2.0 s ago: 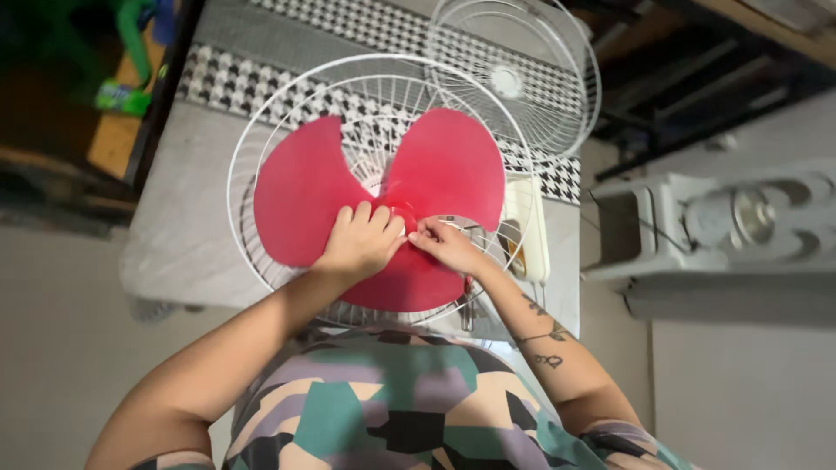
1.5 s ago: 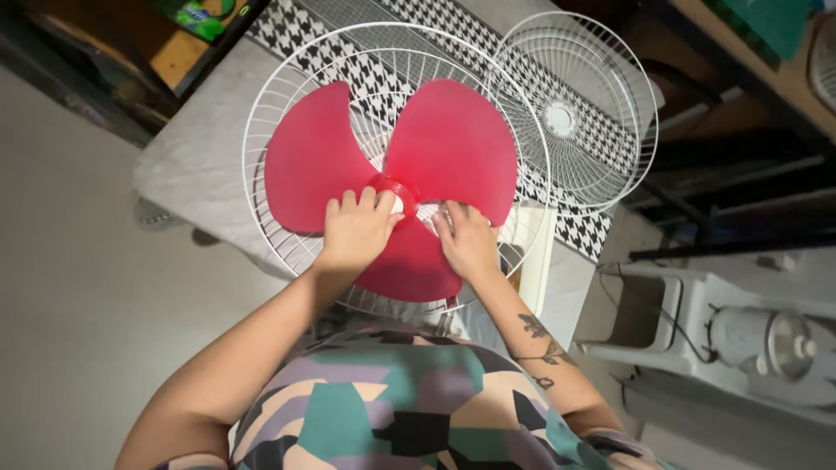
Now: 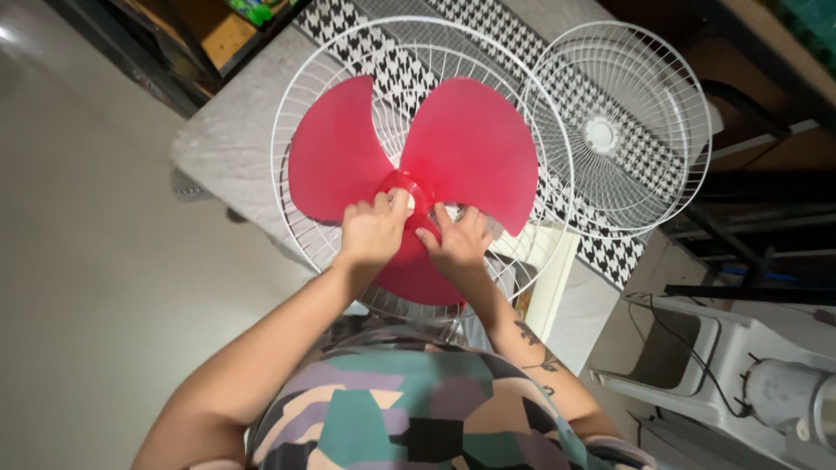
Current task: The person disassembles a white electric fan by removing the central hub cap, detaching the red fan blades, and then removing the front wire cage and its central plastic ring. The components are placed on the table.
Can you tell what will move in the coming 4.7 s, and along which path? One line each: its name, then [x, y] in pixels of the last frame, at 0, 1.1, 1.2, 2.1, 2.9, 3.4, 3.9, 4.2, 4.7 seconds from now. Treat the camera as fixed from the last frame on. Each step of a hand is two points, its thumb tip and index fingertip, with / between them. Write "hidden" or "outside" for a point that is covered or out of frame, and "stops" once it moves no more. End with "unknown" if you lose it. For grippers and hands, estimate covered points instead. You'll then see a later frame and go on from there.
left hand: [405, 207]/[389, 196] [406, 205]/[382, 207] [397, 202]/[374, 211] [369, 181]/[391, 119] [382, 171]/[382, 113] [427, 106]/[443, 12] [431, 100]/[424, 52] [434, 96]/[424, 49] [439, 97]/[424, 48]
right hand: [418, 235]/[437, 203] [416, 244]/[439, 205] [421, 253]/[439, 205] [387, 202]/[412, 218] [396, 207]/[414, 221] [390, 209]/[410, 213] [390, 207]/[405, 231] [395, 208]/[409, 227] [393, 214]/[406, 231]

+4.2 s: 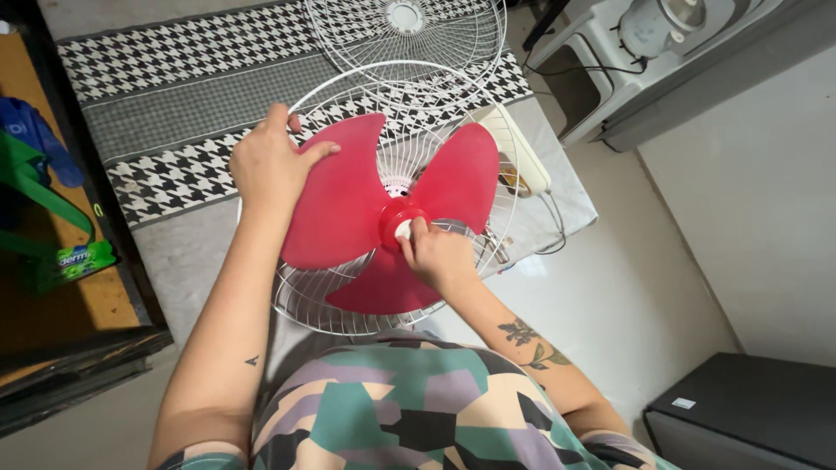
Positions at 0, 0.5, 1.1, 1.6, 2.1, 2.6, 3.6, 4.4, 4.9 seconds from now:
right hand: [402, 237]/[422, 234] [402, 240]/[423, 238] [405, 238]/[422, 238] [409, 238]/[425, 244] [409, 248]/[423, 232] [409, 252]/[424, 227] [422, 259]/[411, 241] stops

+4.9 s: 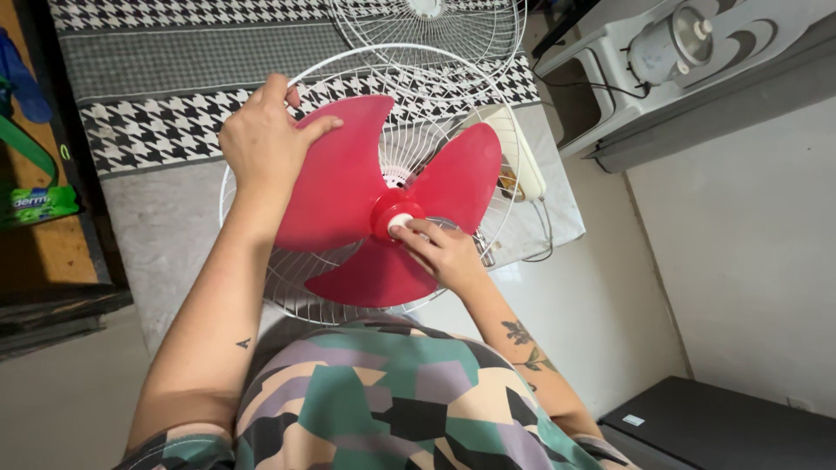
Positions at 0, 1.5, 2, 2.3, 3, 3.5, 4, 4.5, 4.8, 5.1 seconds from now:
white hub cap: [400, 225] [400, 231] [401, 232] [420, 226] [420, 245] [440, 272] [566, 344] [685, 363] [733, 301] [770, 238]
left hand: [339, 122]/[287, 106] [339, 123]/[285, 103] [338, 122]/[283, 106] [339, 123]/[286, 105] [401, 255]/[387, 204] [430, 292]/[431, 258] [537, 353]/[541, 323] [619, 352]/[639, 340] [671, 313]/[688, 290] [702, 261]/[711, 238]
right hand: [410, 249]/[400, 234] [397, 244]/[411, 230] [406, 238]/[410, 226] [422, 232]/[435, 222] [420, 248]/[422, 229] [435, 278]/[444, 261] [539, 337]/[536, 321] [629, 344]/[612, 333] [663, 304]/[658, 293] [698, 247]/[688, 239]

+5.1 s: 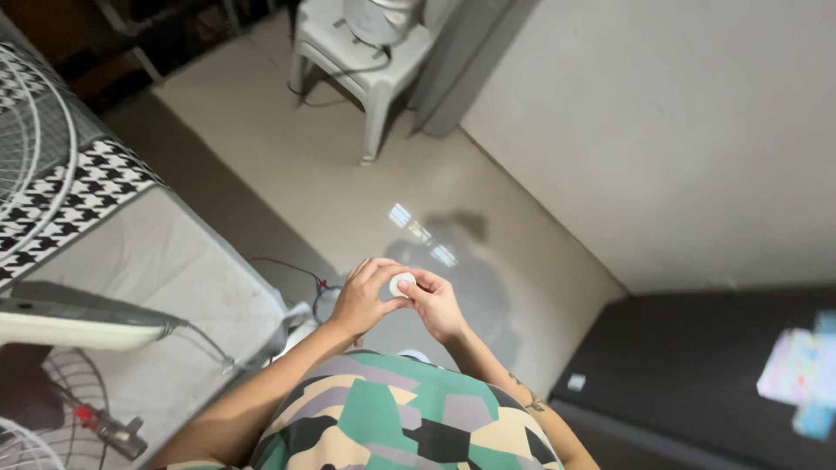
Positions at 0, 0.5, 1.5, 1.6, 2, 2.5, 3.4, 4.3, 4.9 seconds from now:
white hub cap: [402, 285] [375, 154] [106, 104] [85, 107] [13, 138] [29, 171] outside stops
left hand: [408, 304]/[404, 272] [390, 165]/[366, 138] [99, 89]/[50, 82] [75, 98]/[37, 102] [19, 129]/[17, 158] [12, 132]/[17, 158] [247, 209]/[244, 246] [390, 411]/[382, 436] outside
right hand: [405, 283]/[397, 273] [376, 155]/[366, 156] [106, 100]/[98, 102] [87, 104]/[78, 108] [20, 134]/[2, 143] [29, 161]/[19, 170] [240, 234]/[235, 251] [380, 425]/[374, 451] outside

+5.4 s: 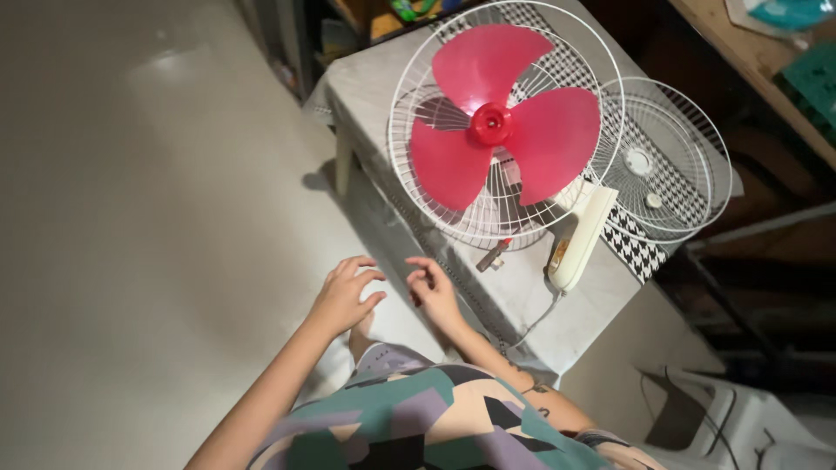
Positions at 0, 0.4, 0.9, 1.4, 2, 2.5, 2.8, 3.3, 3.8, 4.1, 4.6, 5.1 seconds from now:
red three-blade fan propeller: [491, 125] [491, 125] [491, 125] [490, 129] [483, 149] [479, 141] [475, 150] [459, 183] [388, 206] [378, 241] [398, 308] [417, 369]
left hand: [382, 296]/[381, 279] [415, 202]/[415, 191] [463, 150]/[459, 133] [473, 143]/[468, 145] [455, 158]/[444, 177] [461, 139]/[469, 145] [459, 144]/[469, 145] [439, 193]/[451, 185] [365, 231]/[384, 219] [356, 262]/[383, 245] [361, 324]/[409, 312] [383, 396]/[415, 378]
right hand: [412, 280]/[408, 260] [448, 193]/[452, 180] [492, 171]/[495, 175] [500, 164]/[486, 172] [513, 166]/[490, 172] [502, 173]/[482, 170] [493, 201]/[467, 198] [477, 229]/[455, 214] [380, 244]/[412, 256] [346, 246]/[412, 276] [359, 304]/[406, 317] [430, 425]/[430, 387]

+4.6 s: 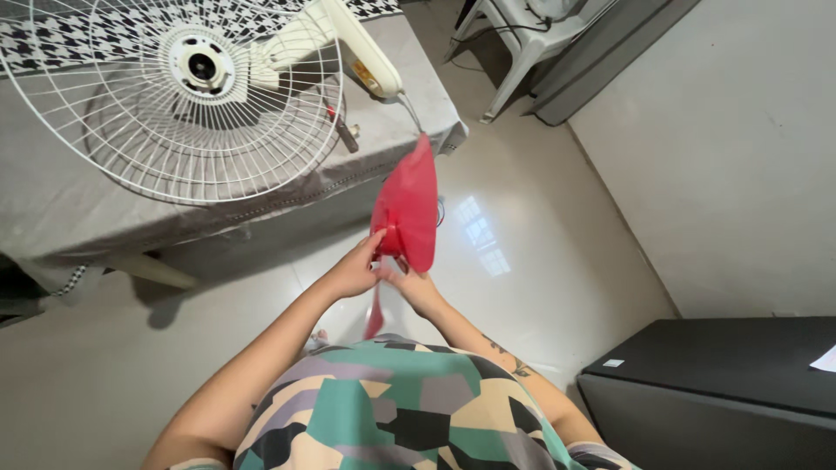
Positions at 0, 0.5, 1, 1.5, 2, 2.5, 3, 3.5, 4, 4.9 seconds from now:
red three-blade fan propeller: [396, 232] [448, 228] [497, 210] [540, 123] [538, 62] outside outside outside outside outside
left hand: [390, 274]/[388, 228] [458, 265]/[449, 236] [495, 247]/[487, 192] [544, 154]/[535, 118] [542, 88]/[524, 63] [549, 10]/outside outside outside outside outside
right hand: [376, 270]/[393, 232] [486, 233]/[456, 227] [535, 218]/[496, 217] [577, 140]/[533, 139] [579, 77]/[541, 76] [575, 3]/outside outside outside outside outside

